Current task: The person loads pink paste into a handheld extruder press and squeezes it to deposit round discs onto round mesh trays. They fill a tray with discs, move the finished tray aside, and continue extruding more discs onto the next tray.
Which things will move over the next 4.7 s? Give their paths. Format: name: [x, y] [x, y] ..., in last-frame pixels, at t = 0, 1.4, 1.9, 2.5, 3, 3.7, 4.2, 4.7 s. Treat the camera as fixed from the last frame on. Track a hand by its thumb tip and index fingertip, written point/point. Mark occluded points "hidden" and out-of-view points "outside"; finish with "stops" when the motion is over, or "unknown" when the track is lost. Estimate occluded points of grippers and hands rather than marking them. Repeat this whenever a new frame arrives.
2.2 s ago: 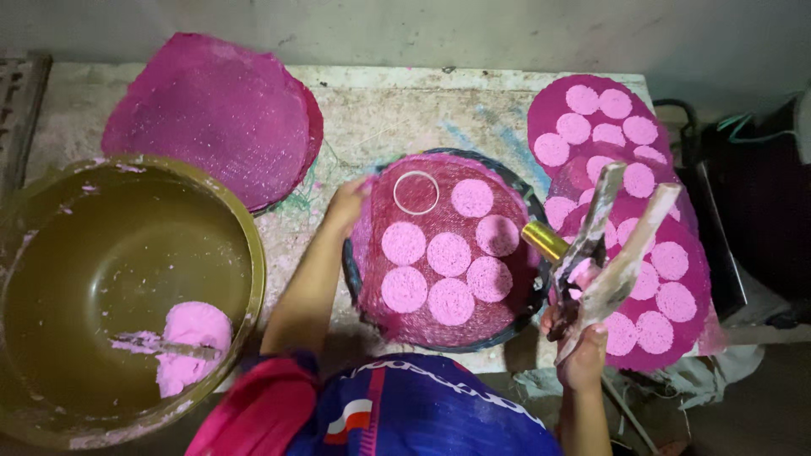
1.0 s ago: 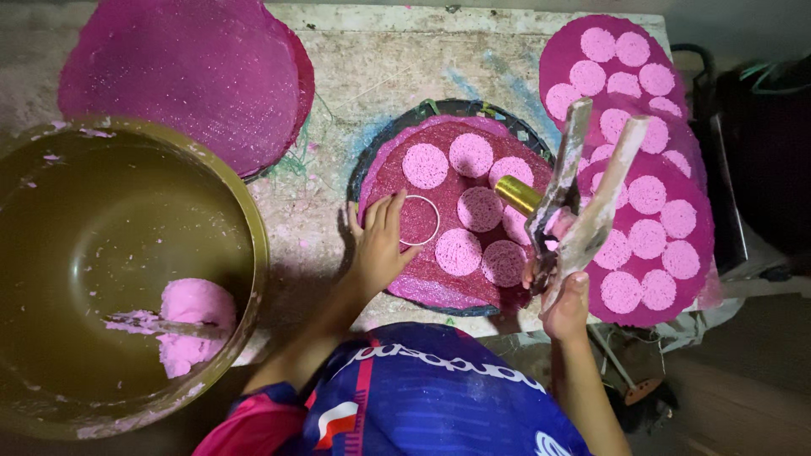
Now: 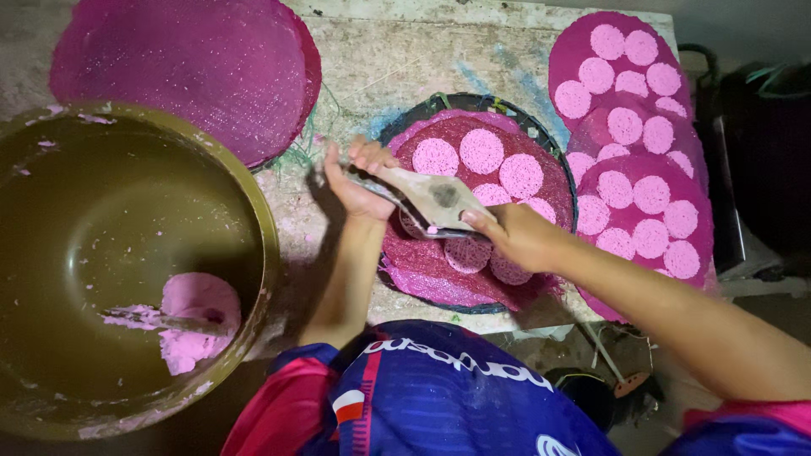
handheld extruder press with brass nozzle: [437, 205] [439, 176] [494, 164] [466, 167] [252, 157] [252, 163] stops
thin white ring mold: [421, 218] [421, 218] [424, 214] [363, 242] [311, 304] hidden hidden [315, 308]
dark red mesh sheet with pink discs: [476, 210] [476, 210] [476, 210] [476, 210] [476, 210] [472, 210] [466, 206] [460, 211]
left hand: [328, 139]/[351, 155] [331, 112]/[361, 125] [408, 226]/[396, 183] [380, 272]/[338, 218] [330, 320]/[287, 267] [376, 195]/[370, 166] [384, 181]/[371, 166] [371, 203]/[359, 199]
right hand: [465, 215]/[489, 239] [469, 192]/[477, 193] [520, 200]/[497, 201] [475, 215]/[472, 204] [254, 186]/[267, 155] [543, 175]/[553, 161] [535, 171]/[547, 157] [535, 181]/[542, 173]

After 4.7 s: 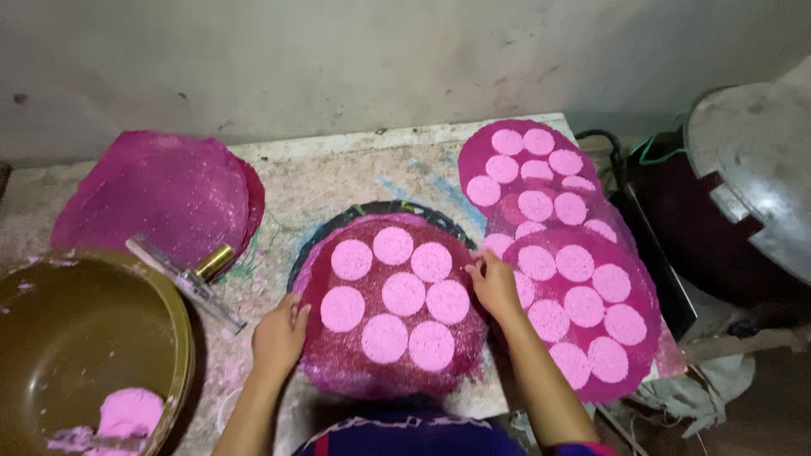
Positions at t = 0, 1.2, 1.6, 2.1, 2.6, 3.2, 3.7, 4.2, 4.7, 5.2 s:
handheld extruder press with brass nozzle: [193, 282] [193, 282] [193, 282] [193, 282] [197, 278] [324, 223] outside outside outside outside
thin white ring mold: [236, 413] [236, 413] [236, 413] [236, 413] [241, 417] [325, 348] [329, 346] stops
dark red mesh sheet with pink discs: [394, 301] [464, 179] stops
paste-smeared flat spatula: [89, 442] [89, 442] [89, 442] [89, 442] [89, 442] [89, 442] [89, 442] [89, 442] [89, 442] [171, 396]
left hand: [309, 303]/[300, 301] [362, 161]/[357, 151] [306, 324]/[294, 307] [340, 337]/[333, 310] [259, 439]/[257, 428] [332, 368]/[329, 344] outside outside outside/[27, 453] outside
right hand: [468, 264]/[474, 256] [535, 142]/[538, 119] [427, 307]/[425, 270] [437, 295]/[432, 262] [221, 306]/[225, 285] [356, 268]/[363, 264] outside/[235, 427] outside [116, 398]/[93, 386] [197, 370]/[208, 362]

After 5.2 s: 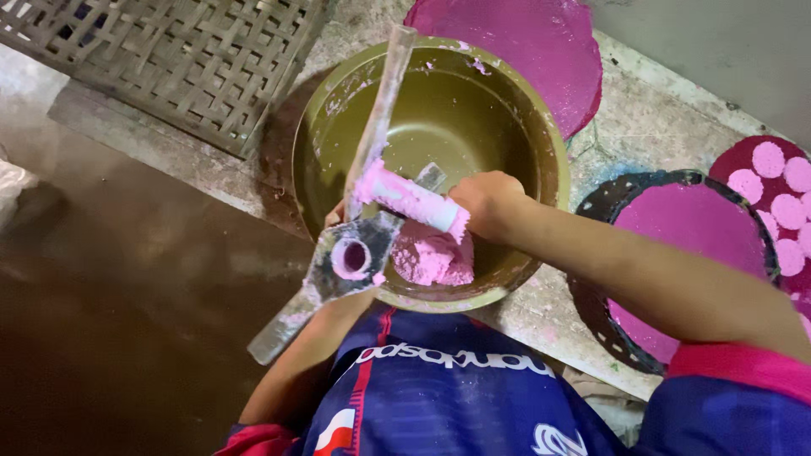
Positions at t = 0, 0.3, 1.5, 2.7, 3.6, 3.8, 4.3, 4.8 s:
handheld extruder press with brass nozzle: [361, 238] [367, 241] [424, 215] [425, 154] [313, 121] [337, 134] [519, 258] [474, 310]
paste-smeared flat spatula: [424, 228] [431, 230] [471, 242] [456, 184] [479, 226] [422, 246] [412, 243] [402, 241]
left hand: [388, 233]/[365, 198] [390, 225]/[367, 199] [423, 232]/[424, 209] [419, 170]/[398, 116] [335, 142]/[339, 118] [362, 186]/[360, 163] [459, 272]/[463, 250] [435, 330]/[457, 291]
right hand: [462, 223]/[463, 220] [456, 254]/[457, 252] [546, 282]/[533, 261] [482, 227]/[479, 203] [514, 268]/[503, 236] [476, 249]/[471, 202] [628, 297]/[722, 236] [489, 341]/[490, 320]

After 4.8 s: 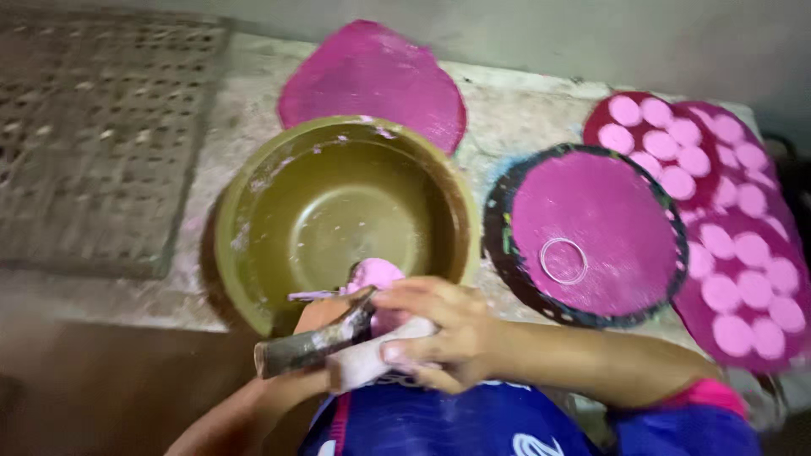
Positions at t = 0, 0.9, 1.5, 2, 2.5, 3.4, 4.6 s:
handheld extruder press with brass nozzle: [374, 339] [649, 279] [716, 277] [658, 260] [615, 263] [585, 241] [611, 246]
left hand: [379, 369]/[388, 324] [491, 244]/[499, 218] [503, 242]/[485, 226] [525, 225]/[498, 195] [532, 191]/[544, 193] [512, 166]/[520, 174] [534, 230]/[540, 202]
right hand: [406, 361]/[386, 343] [662, 355]/[620, 302] [706, 339]/[670, 298] [683, 321]/[629, 299] [661, 281]/[644, 326] [614, 261]/[607, 279] [664, 275]/[619, 283]

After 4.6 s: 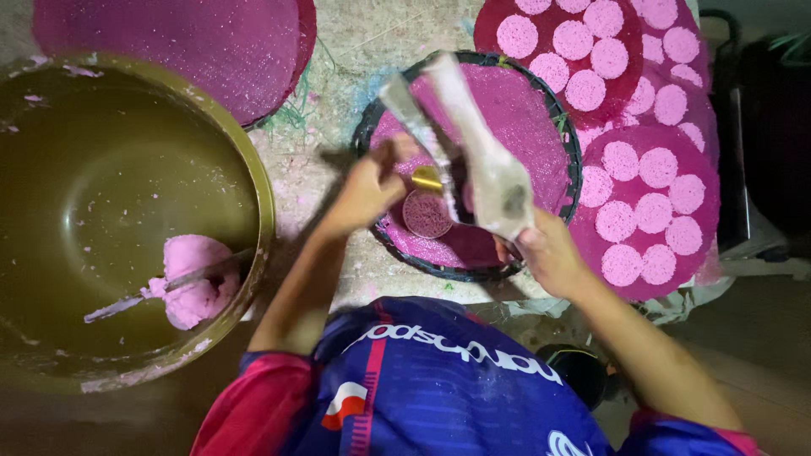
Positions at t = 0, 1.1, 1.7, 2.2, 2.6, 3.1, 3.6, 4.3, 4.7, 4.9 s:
handheld extruder press with brass nozzle: [482, 193] [456, 180] [433, 152] [412, 143] [430, 131] [423, 140] [571, 174] [516, 324] [521, 385] [464, 373]
thin white ring mold: [428, 213] [428, 213] [428, 213] [428, 213] [428, 213] [428, 213] [410, 163] [447, 109] stops
left hand: [401, 177]/[410, 138] [339, 86]/[394, 83] [321, 85]/[348, 106] [297, 62]/[326, 90] [321, 61]/[346, 83] [320, 69]/[350, 75] [406, 192]/[415, 119] [496, 367]/[523, 323] [456, 372]/[475, 354] [385, 354]/[405, 330]
right hand: [527, 230]/[495, 232] [499, 186]/[497, 228] [460, 161]/[483, 183] [440, 158]/[452, 167] [457, 144]/[470, 154] [456, 154]/[463, 160] [595, 216]/[550, 210] [585, 371]/[606, 308] [596, 431]/[587, 385] [568, 429]/[564, 386]

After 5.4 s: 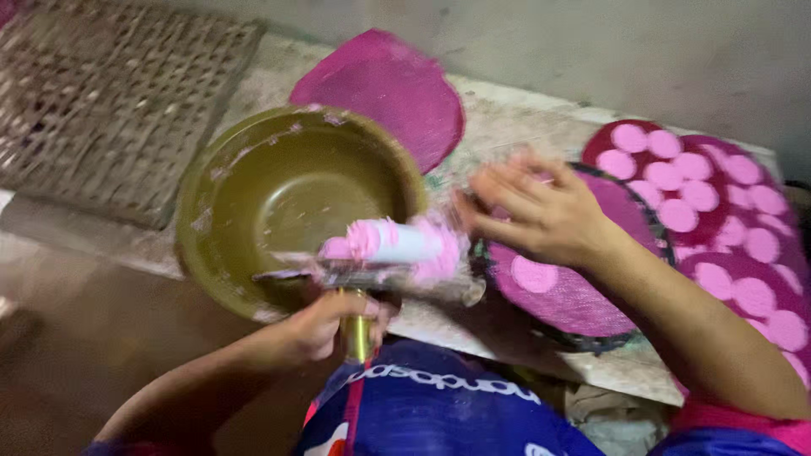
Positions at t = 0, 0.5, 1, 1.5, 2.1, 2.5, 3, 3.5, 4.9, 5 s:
handheld extruder press with brass nozzle: [367, 263] [215, 271] [235, 279] [247, 269] [251, 239] [329, 231] [317, 230] [301, 226] stops
paste-smeared flat spatula: [304, 271] [329, 274] [339, 240] [350, 251] [369, 268] [355, 218] [331, 217] [320, 212] [331, 227] [305, 225]
left hand: [364, 309]/[374, 319] [250, 272]/[247, 260] [273, 259]/[261, 239] [287, 250]/[263, 224] [284, 230]/[242, 201] [330, 248]/[323, 203] [311, 223]/[314, 190] [316, 236]/[310, 227] [299, 220]/[288, 182] [286, 221]/[282, 193]
right hand: [488, 218]/[469, 209] [373, 287]/[358, 267] [362, 240]/[369, 232] [370, 256]/[372, 256] [405, 274]/[400, 276] [401, 227]/[399, 225] [384, 241]/[373, 224] [406, 232]/[389, 214] [326, 239]/[323, 227] [341, 246]/[338, 232]

